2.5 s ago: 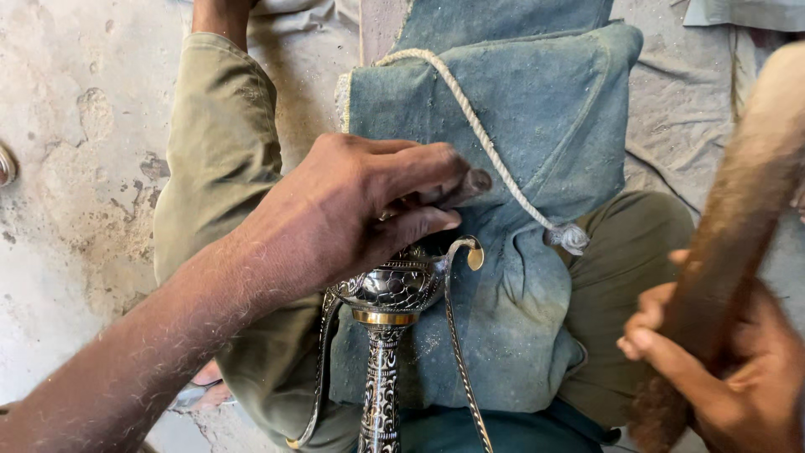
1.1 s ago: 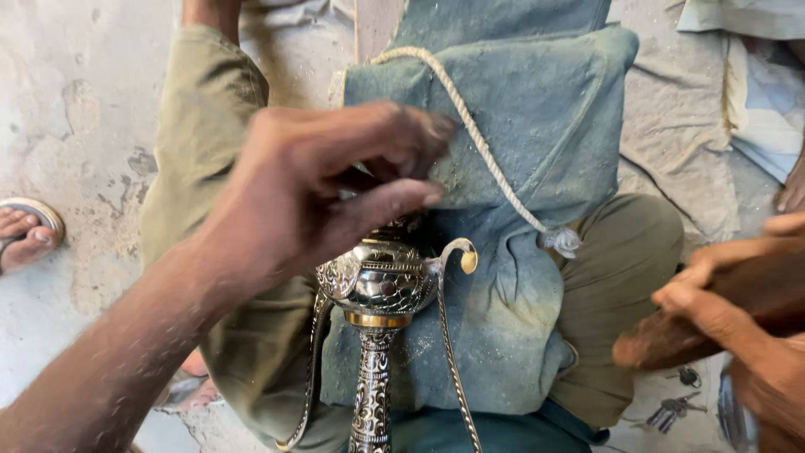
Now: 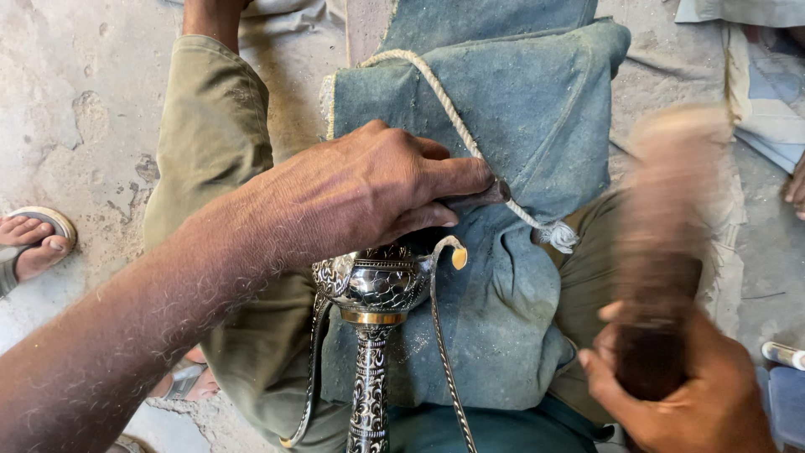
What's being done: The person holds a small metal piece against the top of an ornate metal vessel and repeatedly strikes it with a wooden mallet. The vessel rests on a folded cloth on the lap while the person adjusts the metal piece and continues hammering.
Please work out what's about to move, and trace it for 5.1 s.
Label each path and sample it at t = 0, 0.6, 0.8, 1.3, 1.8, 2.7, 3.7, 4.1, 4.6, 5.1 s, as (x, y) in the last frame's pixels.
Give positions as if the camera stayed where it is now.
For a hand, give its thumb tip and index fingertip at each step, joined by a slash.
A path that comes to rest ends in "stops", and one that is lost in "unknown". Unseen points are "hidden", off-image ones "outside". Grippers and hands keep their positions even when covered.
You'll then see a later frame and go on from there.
ornate engraved metal vessel: (374, 316) (374, 316) (374, 316) (374, 316) (374, 316) (374, 316) (374, 316) (374, 316) (374, 316) (372, 294)
wooden stick mallet: (663, 258) (670, 263) (650, 265) (648, 276) (579, 297) (677, 291) (629, 280) (665, 290) (609, 286) (587, 350)
small metal chisel: (475, 198) (478, 203) (477, 204) (479, 205) (480, 209) (486, 211) (484, 196) (491, 201) (477, 176) hidden
left hand: (458, 224)/(497, 179) (461, 229)/(497, 185) (457, 230)/(494, 188) (455, 236)/(503, 190) (453, 234)/(506, 194) (465, 238)/(520, 203) (464, 210)/(510, 168) (476, 193)/(522, 175) (473, 206)/(491, 173) (320, 362)/(320, 325)
right hand: (592, 372)/(617, 324) (589, 352)/(619, 306) (583, 356)/(610, 304) (575, 384)/(600, 350) (568, 398)/(584, 346) (588, 365)/(614, 325) (583, 373)/(601, 319) (590, 346)/(620, 297) (601, 368)/(616, 310) (601, 363)/(607, 327)

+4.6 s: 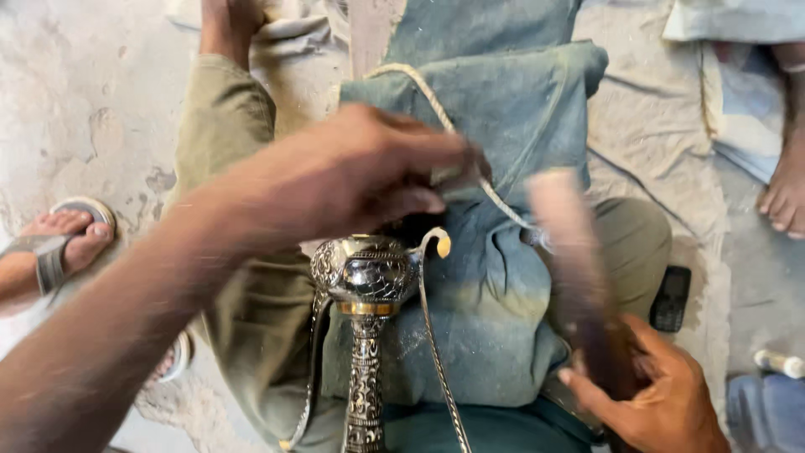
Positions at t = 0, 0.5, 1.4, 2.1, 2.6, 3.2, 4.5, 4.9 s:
ornate engraved metal vessel: (369, 307) (366, 283) (473, 259) (432, 294) stops
wooden stick mallet: (587, 296) (569, 359) hidden (575, 306) (637, 276) outside outside (745, 44)
small metal chisel: (460, 176) hidden hidden (344, 328) (375, 133) (418, 136) (414, 128) (423, 143)
left hand: (456, 202)/(473, 176) (311, 357)/(313, 318) (383, 390)/(384, 351) (354, 330)/(362, 328) (386, 182)/(390, 137) (436, 181)/(408, 150) (427, 171)/(419, 103) (427, 185)/(431, 127)
right hand: (580, 374)/(595, 319) (581, 371)/(587, 338) (633, 364)/(629, 324) (573, 228)/(565, 202) (604, 261)/(636, 221) (793, 248)/outside outside outside

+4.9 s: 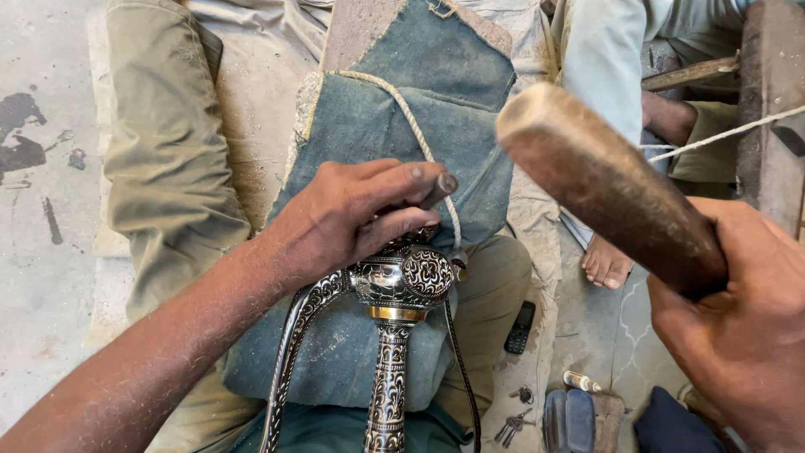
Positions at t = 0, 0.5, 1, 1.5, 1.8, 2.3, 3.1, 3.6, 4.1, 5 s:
wooden stick mallet: (616, 195) (596, 200) (684, 184) (587, 234) (585, 232) (651, 233) (571, 265) (706, 249) (592, 233) (659, 224)
small metal chisel: (436, 193) (444, 196) (453, 196) (460, 203) (458, 209) (465, 215) (466, 220) (467, 196) (474, 192) (488, 208)
left hand: (433, 225)/(444, 182) (436, 226)/(450, 179) (441, 226)/(466, 178) (445, 230)/(473, 185) (447, 231)/(472, 195) (448, 233)/(477, 197) (451, 238)/(484, 204) (463, 223)/(465, 190) (469, 218)/(479, 185) (471, 230)/(499, 197)
right hand: (661, 268)/(668, 215) (647, 272)/(662, 235) (616, 267)/(636, 231) (619, 280)/(648, 249) (619, 280)/(640, 254) (608, 283)/(641, 262) (618, 295)/(646, 280) (608, 296)/(624, 289) (630, 280)/(653, 252) (594, 284)/(614, 264)

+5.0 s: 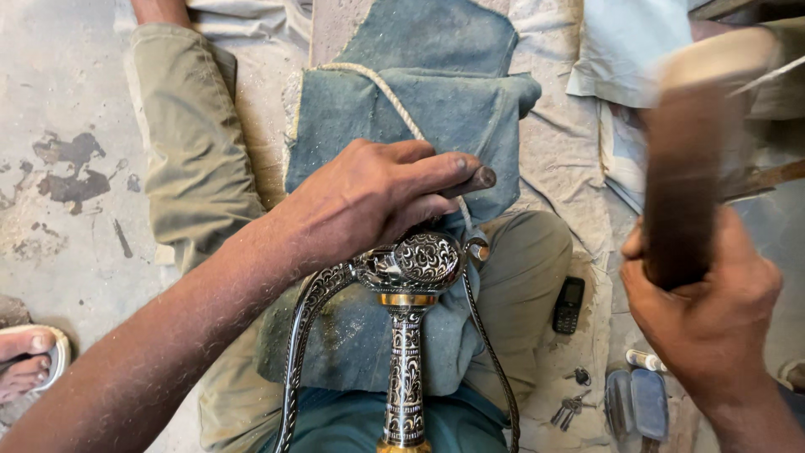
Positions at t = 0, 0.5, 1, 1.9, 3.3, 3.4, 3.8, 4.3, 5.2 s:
ornate engraved metal vessel: (407, 301) (407, 301) (407, 301) (407, 301) (407, 301) (407, 301) (407, 301) (407, 301) (389, 262)
wooden stick mallet: (692, 170) (585, 221) (614, 212) (613, 233) (588, 238) (709, 217) (713, 275) (575, 205) hidden
small metal chisel: (468, 184) (467, 193) (469, 198) (470, 218) (475, 204) (475, 203) (456, 183) (428, 188) (269, 265)
left hand: (452, 210)/(480, 170) (453, 213)/(477, 173) (452, 219)/(483, 183) (450, 235)/(484, 205) (463, 227)/(491, 196) (460, 225)/(485, 190) (439, 209)/(466, 172) (425, 211)/(446, 176) (208, 392)/(288, 354)
right hand: (619, 251)/(639, 225) (624, 263)/(646, 241) (608, 255)/(630, 250) (616, 264)/(636, 258) (622, 268)/(639, 254) (621, 273)/(639, 249) (643, 268)/(685, 253) (637, 247)/(645, 205) (491, 342)/(474, 305)

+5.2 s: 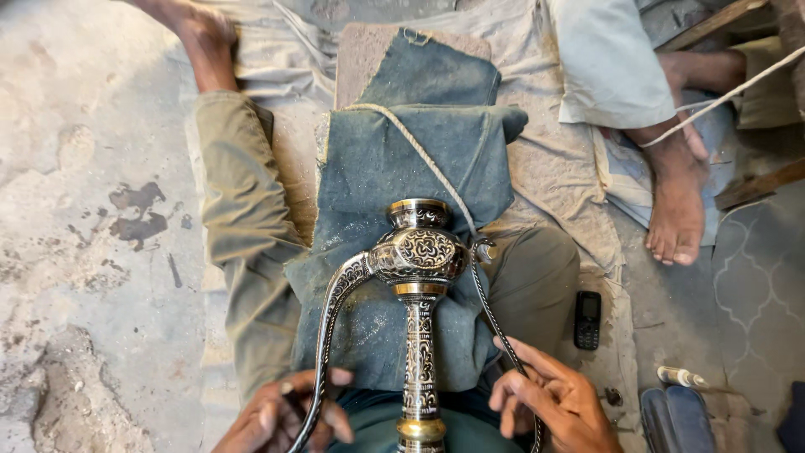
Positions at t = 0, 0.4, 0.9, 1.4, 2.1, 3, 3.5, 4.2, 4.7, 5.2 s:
ornate engraved metal vessel: (420, 294) (395, 301) (282, 267) (287, 294) (304, 289) (317, 332) (342, 319) stops
wooden stick mallet: hidden hidden (497, 385) (497, 385) (497, 385) (497, 385) (497, 385) (602, 343) (552, 265) (506, 280)
small metal chisel: (312, 280) (241, 313) (50, 330) (204, 333) (179, 379) (223, 448) (366, 200) (384, 213) (389, 242) (393, 248)
folded blue-green cloth: (413, 195) (413, 195) (413, 195) (416, 214) (416, 224) (439, 250) stops
white knotted rope: (429, 161) (429, 161) (429, 161) (397, 109) (457, 175) (442, 209) stops
left hand: (263, 405)/(331, 379) (223, 322)/(286, 301) (144, 362)/(173, 296) (236, 364)/(274, 307) (237, 405)/(281, 332) (258, 432)/(281, 384) (352, 232)/(359, 220) (385, 248)/(384, 222) (379, 272)/(402, 233) (378, 270)/(404, 236)
right hand: (526, 375)/(507, 339) (461, 405)/(441, 355) (330, 410)/(313, 321) (393, 222)/(379, 144) (328, 151)/(328, 130) (469, 303)/(468, 281) (506, 296)/(528, 265) (536, 392)/(564, 332) (525, 357)/(527, 320) (515, 352)/(529, 312)

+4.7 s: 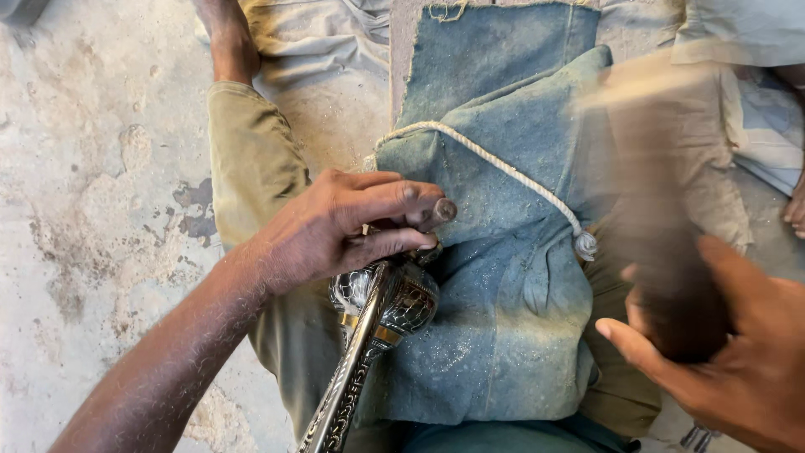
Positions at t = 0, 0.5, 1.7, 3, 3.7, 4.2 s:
wooden stick mallet: (663, 220) (591, 247) (592, 289) (634, 296) (642, 303) (694, 399)
small metal chisel: (433, 215) (441, 219) (459, 232) (463, 238) (464, 240) (478, 223)
left hand: (425, 252)/(448, 202) (425, 248)/(454, 203) (436, 261)/(475, 216) (444, 258)/(482, 227) (445, 254)/(480, 223) (449, 247)/(481, 215)
right hand: (626, 333)/(628, 286) (611, 328)/(630, 279) (605, 359)/(627, 316) (622, 368)/(640, 335) (606, 369)/(640, 319) (626, 393)/(652, 363)

